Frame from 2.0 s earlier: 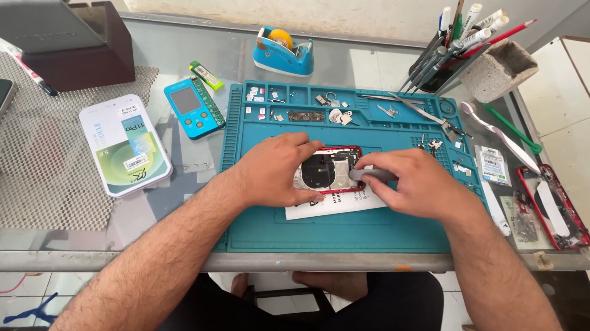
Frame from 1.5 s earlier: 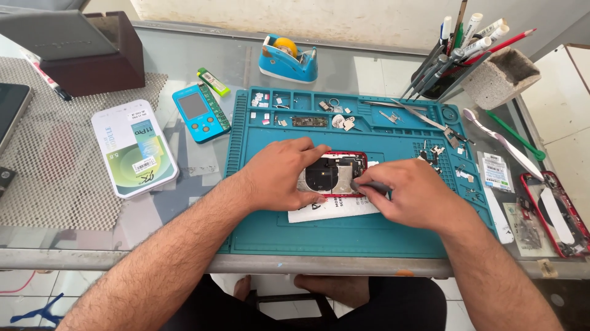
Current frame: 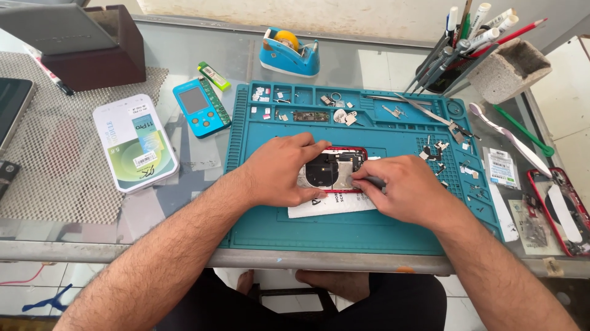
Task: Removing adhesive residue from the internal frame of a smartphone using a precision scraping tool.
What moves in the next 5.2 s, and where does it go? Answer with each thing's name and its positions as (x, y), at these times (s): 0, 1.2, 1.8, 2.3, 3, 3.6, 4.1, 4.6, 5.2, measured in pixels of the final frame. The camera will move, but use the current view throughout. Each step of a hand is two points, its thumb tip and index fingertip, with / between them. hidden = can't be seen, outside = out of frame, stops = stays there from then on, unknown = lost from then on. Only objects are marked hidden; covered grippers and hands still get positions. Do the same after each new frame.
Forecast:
red smartphone frame: (329, 170) (330, 170) (329, 170) (327, 170) (326, 171) (326, 172) (328, 175) (334, 181) (330, 183)
flat metal pry tool: (371, 181) (366, 180) (365, 174) (371, 161) (360, 185) (358, 184) (369, 161) (401, 127) (380, 136)
white paper sheet with print: (337, 201) (337, 201) (337, 201) (337, 201) (337, 201) (337, 201) (337, 201) (365, 204) (370, 205)
left hand: (324, 195)/(325, 144) (324, 195)/(325, 143) (324, 195)/(325, 144) (323, 197)/(324, 145) (321, 196)/(322, 147) (321, 196)/(321, 149) (322, 201)/(321, 152) (329, 209)/(327, 158) (325, 217)/(327, 160)
right hand: (360, 182)/(357, 181) (357, 179)/(355, 176) (368, 171)/(359, 174) (367, 174)/(364, 159) (366, 187)/(361, 192) (363, 191)/(360, 190) (371, 168)/(363, 154) (406, 128)/(397, 122) (434, 109)/(434, 101)

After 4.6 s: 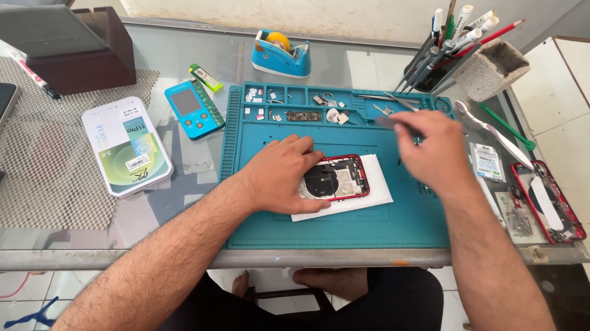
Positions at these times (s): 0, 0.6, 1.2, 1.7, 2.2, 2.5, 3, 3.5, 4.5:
flat metal pry tool: (393, 124) (373, 133) stops
thin metal precision scraper: (409, 106) (416, 110) (416, 164) (372, 196) (370, 207) (365, 207) stops
white paper sheet with print: (361, 200) (367, 199) (365, 186) stops
right hand: (398, 125)/(389, 119) (423, 107)/(422, 100) (410, 162)/(378, 146) (378, 204)/(365, 193) (376, 209)/(367, 209) (371, 208)/(362, 210) stops

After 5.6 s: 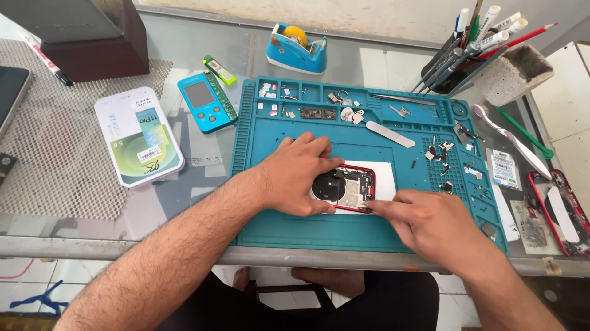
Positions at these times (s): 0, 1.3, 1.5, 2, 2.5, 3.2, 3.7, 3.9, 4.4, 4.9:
thin metal precision scraper: (377, 210) (373, 209) (373, 209) (369, 212) (364, 212) (364, 210) (376, 207) (373, 208) (365, 207) (376, 197)
right hand: (384, 210)/(373, 212) (383, 215)/(365, 204) (384, 217)/(366, 205) (378, 219)/(360, 207) (373, 220)/(356, 205) (368, 215)/(354, 200) (381, 210)/(368, 198) (373, 215)/(366, 203) (374, 215)/(362, 200) (380, 207)/(373, 195)

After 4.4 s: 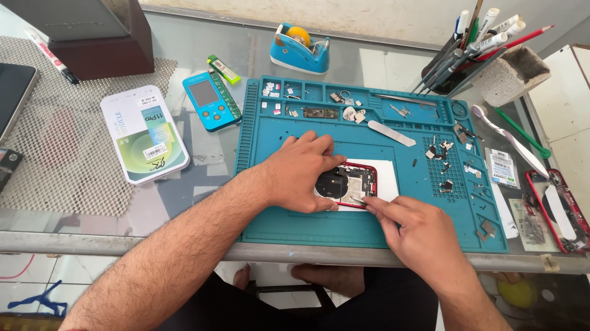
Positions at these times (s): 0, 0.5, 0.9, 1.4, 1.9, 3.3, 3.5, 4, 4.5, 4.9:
thin metal precision scraper: (368, 205) (380, 195) (578, 83) (552, 88) (553, 75) (382, 206) (380, 208) (373, 211) (372, 211) (367, 208)
right hand: (377, 212)/(365, 198) (383, 205)/(377, 192) (584, 84)/(571, 77) (564, 106)/(541, 75) (576, 103)/(550, 60) (391, 211)/(381, 207) (387, 211)/(376, 208) (384, 216)/(364, 203) (379, 215)/(364, 203) (376, 207)/(359, 202)

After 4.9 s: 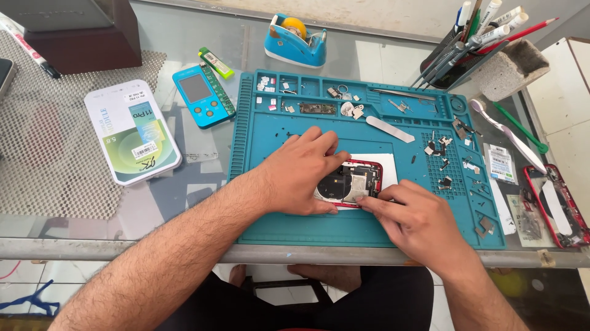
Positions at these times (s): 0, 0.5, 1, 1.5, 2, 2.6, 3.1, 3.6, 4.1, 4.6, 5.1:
thin metal precision scraper: (367, 207) (372, 197) (568, 79) (546, 78) (519, 115) (379, 206) (375, 204) stops
left hand: (334, 215)/(346, 156) (335, 211)/(344, 157) (334, 215)/(344, 156) (334, 214)/(343, 156) (335, 213)/(340, 158) (337, 214)/(338, 157) (337, 214)/(338, 157) (338, 214)/(337, 157) (337, 213)/(337, 156) (337, 213)/(337, 156) (347, 211)/(331, 155)
right hand: (376, 206)/(358, 201) (376, 201)/(368, 198) (571, 83)/(562, 72) (557, 96)/(545, 69) (525, 127)/(516, 110) (389, 212)/(374, 198) (380, 215)/(373, 197) (378, 209)/(373, 197) stops

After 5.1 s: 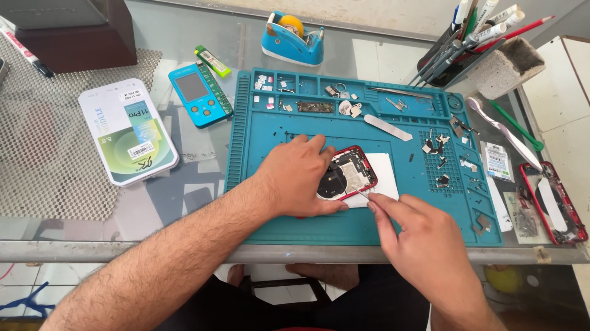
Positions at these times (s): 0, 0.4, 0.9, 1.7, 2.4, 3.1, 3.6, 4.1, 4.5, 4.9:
red smartphone frame: (340, 177) (336, 184) stops
thin metal precision scraper: (371, 201) (372, 196) (367, 214) (365, 214) (366, 213) (367, 215) (365, 213) (371, 200) (367, 201) (363, 197)
left hand: (345, 210)/(329, 154) (334, 209)/(334, 157) (330, 212)/(342, 163) stops
right hand: (374, 208)/(368, 196) (378, 204)/(369, 189) (370, 218)/(357, 210) (366, 220)/(355, 209) (373, 221)/(363, 210) (372, 222)/(361, 210) (368, 220)/(357, 207) (388, 207)/(373, 199) (383, 205)/(368, 199) (371, 197)/(365, 201)

